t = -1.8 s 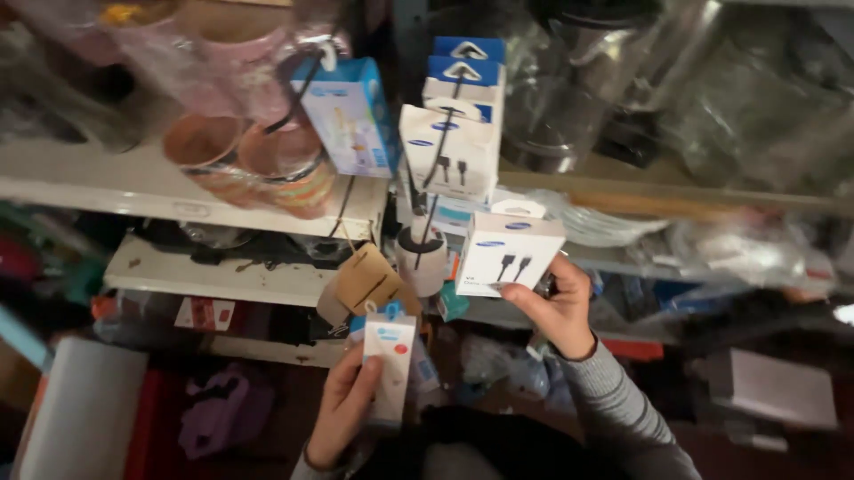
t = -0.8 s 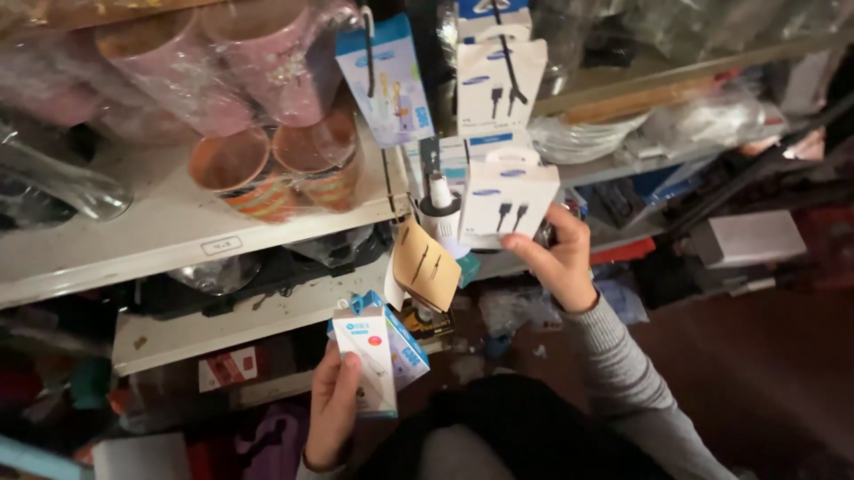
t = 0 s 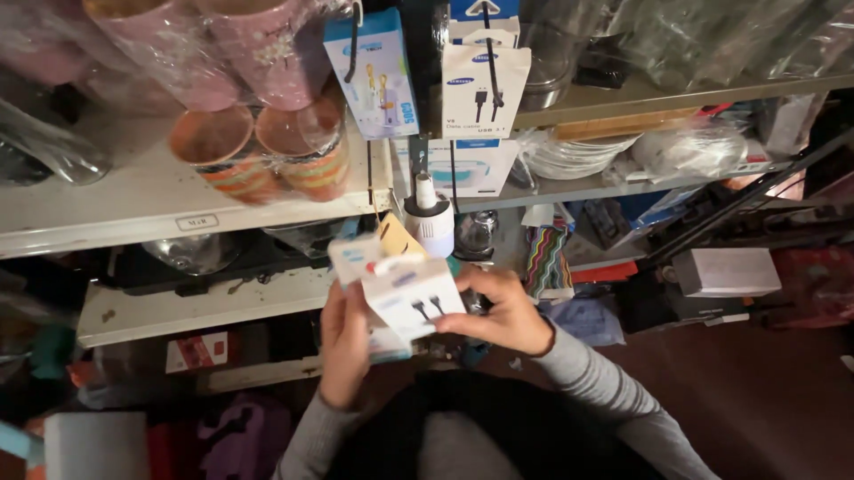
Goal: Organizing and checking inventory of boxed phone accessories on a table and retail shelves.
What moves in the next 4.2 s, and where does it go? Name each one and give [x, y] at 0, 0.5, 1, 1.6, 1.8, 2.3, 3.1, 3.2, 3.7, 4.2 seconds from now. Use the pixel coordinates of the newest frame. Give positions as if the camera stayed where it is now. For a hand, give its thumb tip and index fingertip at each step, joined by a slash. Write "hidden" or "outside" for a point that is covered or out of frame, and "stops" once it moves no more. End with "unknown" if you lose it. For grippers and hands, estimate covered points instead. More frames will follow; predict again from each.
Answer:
white Samsung cable box: [415, 296] [402, 295] [389, 299] [391, 299] [391, 300] [420, 273] [389, 118] [396, 116] [357, 106] [357, 106]
bunch of white and blue cable packages: [363, 287] [411, 352] [399, 357] [397, 356] [393, 356] [357, 256] [358, 292] [355, 290] [361, 281] [341, 276]
plastic-wrapped black cable: hidden hidden hidden hidden [530, 141] [498, 142] [446, 144] [453, 143] [456, 202] [459, 254]
left hand: [356, 288]/[371, 270] [397, 306]/[395, 278] [385, 310]/[384, 287] [386, 312]/[381, 280] [386, 310]/[379, 276] [421, 288]/[399, 249] [355, 292]/[367, 275] [353, 289]/[367, 277] [354, 271]/[370, 243] [321, 271]/[343, 243]
right hand: [440, 328]/[445, 294] [492, 160]/[538, 109] [477, 114]/[501, 90] [479, 128]/[488, 95] [499, 138]/[521, 99] [440, 296]/[446, 261] [401, 142]/[415, 125] [408, 142]/[422, 126] [427, 269]/[431, 222] [419, 271]/[420, 238]

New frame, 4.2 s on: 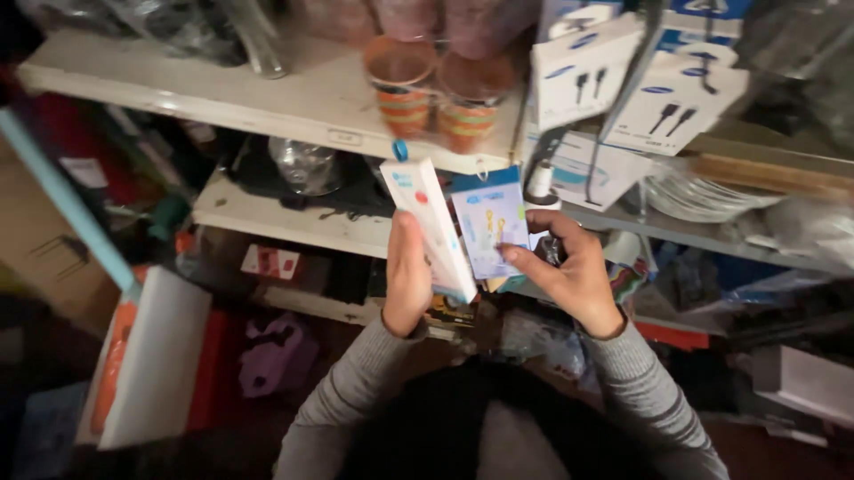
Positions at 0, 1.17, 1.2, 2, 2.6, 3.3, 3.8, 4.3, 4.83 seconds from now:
white Samsung cable box: [674, 104] [674, 104] [674, 104] [639, 171] [574, 265] [577, 271] [585, 281] [590, 292] [587, 290]
bunch of white and blue cable packages: [451, 229] [292, 85] [293, 86] [372, 68] stops
plastic-wrapped black cable: [551, 249] [678, 168] [679, 160] [657, 211] [617, 290] [587, 323] [607, 337] [601, 365] [612, 348]
left hand: [412, 223]/[437, 203] [288, 60]/[266, 52] [285, 59]/[263, 50] [426, 202]/[416, 166] [542, 331]/[555, 243] [533, 310]/[561, 255] [538, 336]/[557, 259] [531, 344]/[559, 269] [550, 362]/[563, 258]
right hand: [505, 253]/[515, 221] [651, 163]/[686, 117] [647, 147]/[694, 97] [618, 205]/[629, 173] [575, 287]/[576, 255] [560, 310]/[573, 276] [579, 310]/[592, 280] [561, 349]/[563, 303] [566, 328]/[587, 303]

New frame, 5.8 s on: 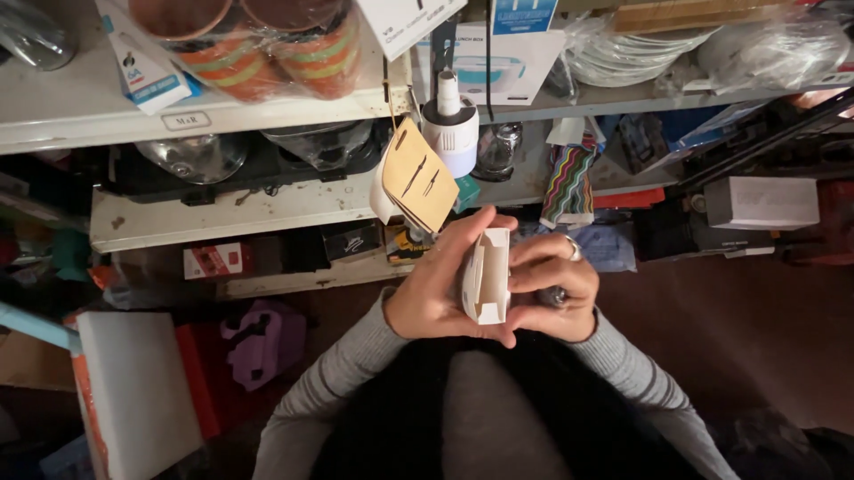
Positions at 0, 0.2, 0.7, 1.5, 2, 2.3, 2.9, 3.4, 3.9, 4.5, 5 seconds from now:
white Samsung cable box: [487, 276] [487, 274] [495, 291] [492, 255] [494, 260] [497, 269] [496, 265] [499, 295] [493, 312] [493, 307] [501, 314]
plastic-wrapped black cable: [550, 296] [564, 294] hidden hidden hidden hidden [614, 304] [575, 296] [540, 319] [524, 316] hidden
left hand: [508, 342]/[487, 208] [505, 344]/[488, 210] [502, 320]/[492, 225] [507, 301]/[486, 209] [503, 338]/[494, 206] [505, 343]/[505, 218] [502, 313]/[502, 217] [496, 340]/[518, 249] [493, 354]/[526, 262] stops
right hand: [504, 327]/[511, 286] [522, 304]/[515, 281] [530, 279]/[512, 244] [517, 322]/[509, 300] [504, 309]/[504, 296] [510, 326]/[505, 304] [585, 327]/[588, 275] [650, 342]/[651, 333] [555, 336]/[550, 326] [547, 357]/[525, 339] [539, 343]/[521, 307]

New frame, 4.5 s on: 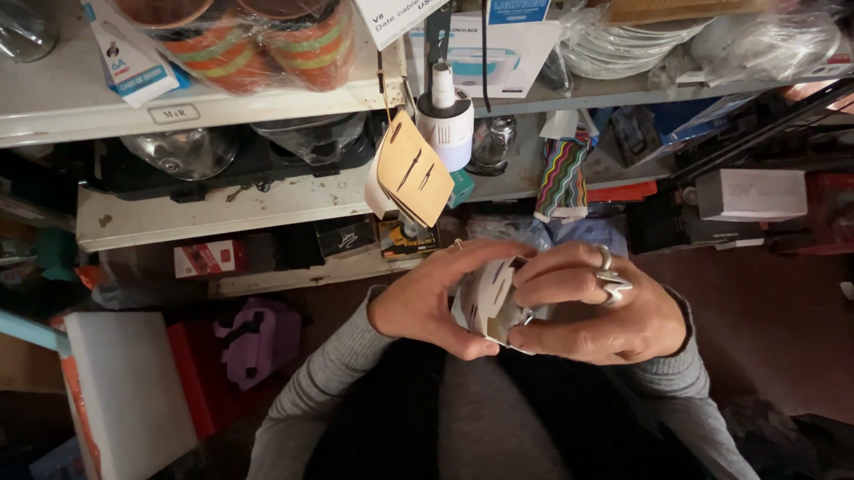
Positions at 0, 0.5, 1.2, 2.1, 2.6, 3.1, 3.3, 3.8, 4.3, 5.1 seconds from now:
white Samsung cable box: [488, 304] [496, 311] [503, 299] [506, 311] [500, 300] [506, 295] [504, 302] [505, 313] stops
left hand: [490, 349]/[526, 250] [490, 355]/[526, 255] [486, 356]/[507, 247] [495, 353]/[511, 249] [498, 329]/[514, 236] [504, 345]/[511, 231] [506, 364]/[517, 240] [514, 367]/[505, 226] [513, 394]/[528, 241] [505, 368]/[522, 238]
right hand: [542, 355]/[522, 337] [535, 340]/[517, 304] [527, 305]/[540, 293] [517, 317]/[542, 299] [513, 330]/[521, 304] [521, 319]/[563, 298] [531, 309]/[549, 298] [535, 310]/[531, 301] [518, 338]/[528, 303] [522, 347]/[524, 318]

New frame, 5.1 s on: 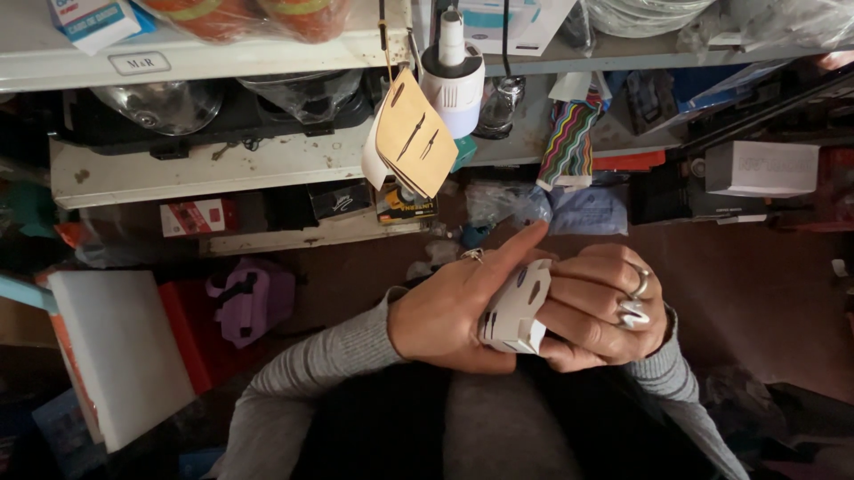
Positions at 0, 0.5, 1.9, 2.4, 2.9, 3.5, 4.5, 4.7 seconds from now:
white Samsung cable box: [516, 309] [516, 301] [521, 221] [519, 220] [523, 201] outside hidden hidden
left hand: [512, 358]/[540, 225] [519, 353]/[539, 224] [528, 254]/[514, 210] [512, 245]/[492, 206] [510, 225]/[495, 200] [564, 70]/outside unknown
right hand: [533, 338]/[537, 310] [534, 324]/[525, 314] [553, 247]/[575, 199] [558, 242]/[591, 196] [563, 214]/[583, 200] [641, 68]/outside unknown

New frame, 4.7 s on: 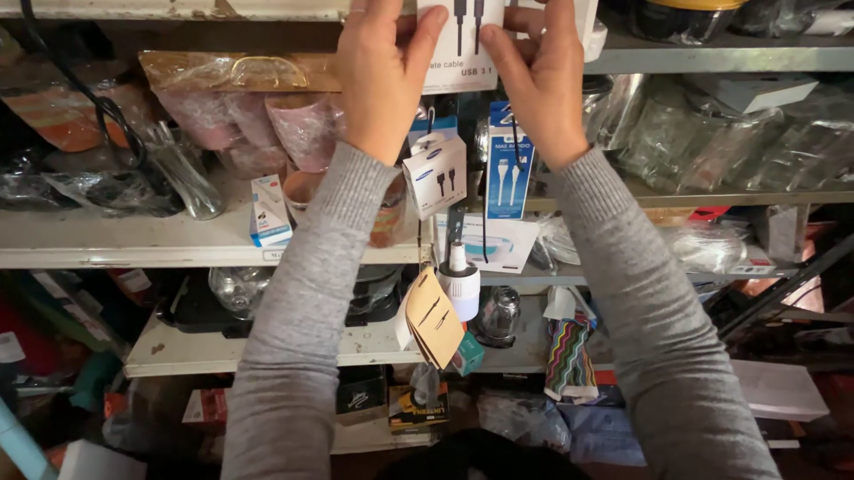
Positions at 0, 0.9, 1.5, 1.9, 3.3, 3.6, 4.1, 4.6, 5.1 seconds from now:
white Samsung cable box: [458, 35] [450, 57] outside outside [465, 93] hidden hidden hidden hidden
bunch of white and blue cable packages: [270, 211] [270, 211] [270, 211] [270, 211] [270, 211] [270, 211] [299, 232] [294, 232] [313, 320]
flat white accessory packets: [584, 24] [584, 24] outside outside hidden hidden hidden hidden hidden
left hand: [441, 13]/outside [446, 67]/[407, 35] [429, 26]/outside [418, 12]/outside [348, 140]/[330, 117] [251, 248]/[232, 243] [323, 251]/[284, 222] [304, 255]/[271, 234] [285, 380]/[249, 358]
right hand: [488, 32]/outside [577, 95]/[599, 83] outside outside [639, 114]/[679, 87] [668, 273]/[676, 257] [649, 328]/[653, 307] [632, 335]/[637, 316] [560, 382]/[561, 349]

